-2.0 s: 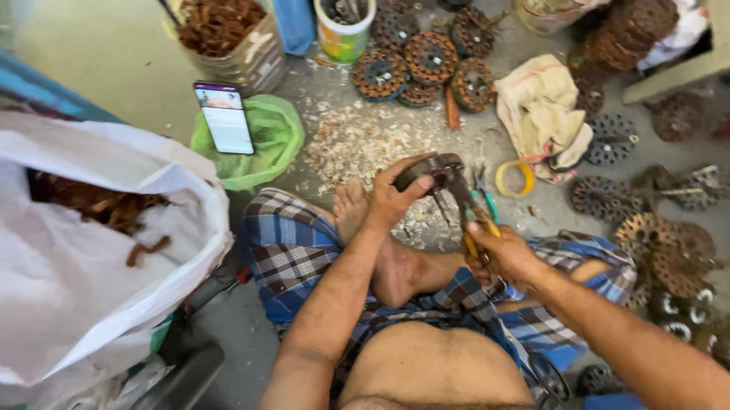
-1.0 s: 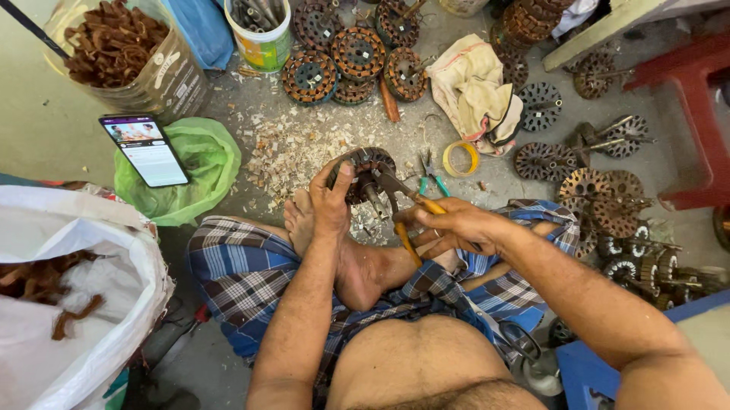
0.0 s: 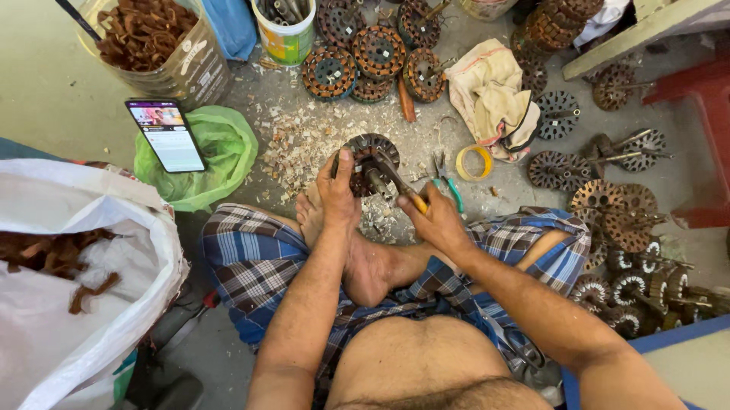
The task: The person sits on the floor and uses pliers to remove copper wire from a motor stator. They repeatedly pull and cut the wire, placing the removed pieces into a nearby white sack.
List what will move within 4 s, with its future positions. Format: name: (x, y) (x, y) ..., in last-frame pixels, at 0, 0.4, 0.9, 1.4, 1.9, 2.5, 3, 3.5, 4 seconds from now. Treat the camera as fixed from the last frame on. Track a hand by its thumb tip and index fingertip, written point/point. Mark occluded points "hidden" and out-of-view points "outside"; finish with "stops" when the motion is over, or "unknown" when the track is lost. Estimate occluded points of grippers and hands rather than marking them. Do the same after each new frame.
dark round motor stator with shaft: (368, 164) (376, 172) (383, 173) (386, 176) (384, 175) (379, 168) (380, 171) (376, 169) (382, 173)
yellow-handled pliers: (405, 189) (411, 203) (423, 205) (430, 202) (429, 206) (415, 202) (421, 206) (419, 192) (422, 203)
left hand: (343, 156)/(356, 156) (359, 162)/(365, 155) (376, 167)/(378, 156) (387, 172)/(386, 159) (385, 168)/(383, 157) (365, 162)/(369, 150) (370, 163)/(372, 154) (365, 160)/(367, 149) (366, 162)/(372, 156)
right hand: (403, 203)/(416, 209) (418, 222)/(403, 216) (433, 219)/(416, 214) (441, 218)/(425, 214) (432, 215)/(431, 212) (414, 218)/(425, 230) (425, 218)/(422, 235) (433, 224)/(432, 210) (433, 220)/(412, 208)

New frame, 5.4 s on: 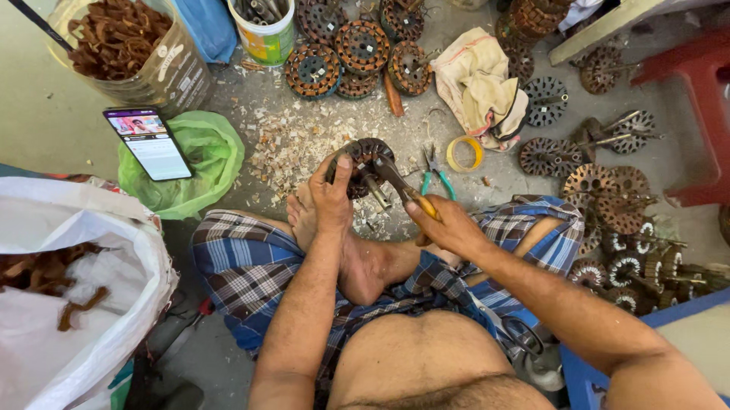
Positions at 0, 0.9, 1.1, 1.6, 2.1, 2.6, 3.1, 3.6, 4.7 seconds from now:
dark round motor stator with shaft: (364, 166) (370, 171) (369, 170) (366, 169) (369, 171) (372, 172) (365, 170) (369, 174) (349, 160)
yellow-handled pliers: (407, 195) (416, 206) (412, 205) (408, 205) (413, 204) (416, 204) (404, 203) (416, 208) (388, 181)
left hand: (344, 160)/(351, 153) (371, 169)/(370, 155) (372, 175)/(369, 154) (349, 162)/(351, 153) (369, 169)/(368, 156) (377, 184)/(369, 155) (342, 162)/(350, 160) (357, 170)/(356, 159) (321, 154)/(330, 150)
right hand: (409, 208)/(420, 219) (424, 212)/(422, 226) (414, 212)/(417, 239) (417, 213)/(412, 232) (426, 215)/(408, 212) (420, 218)/(420, 241) (414, 215)/(406, 230) (427, 215)/(410, 219) (382, 190)/(407, 184)

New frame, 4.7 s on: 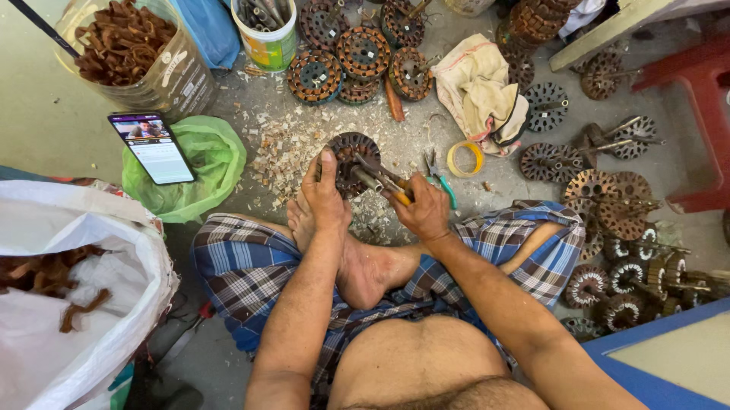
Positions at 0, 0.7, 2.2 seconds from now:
dark round motor stator with shaft: (351, 163) (350, 165) (386, 197)
yellow-handled pliers: (390, 183) (430, 168) (404, 171)
green-handled snips: (435, 174) (435, 174) (453, 186)
left hand: (324, 157)/(333, 153) (314, 152)/(333, 147) (363, 178)/(368, 169)
right hand: (385, 192)/(410, 186) (429, 182)/(439, 179) (403, 206)/(413, 190)

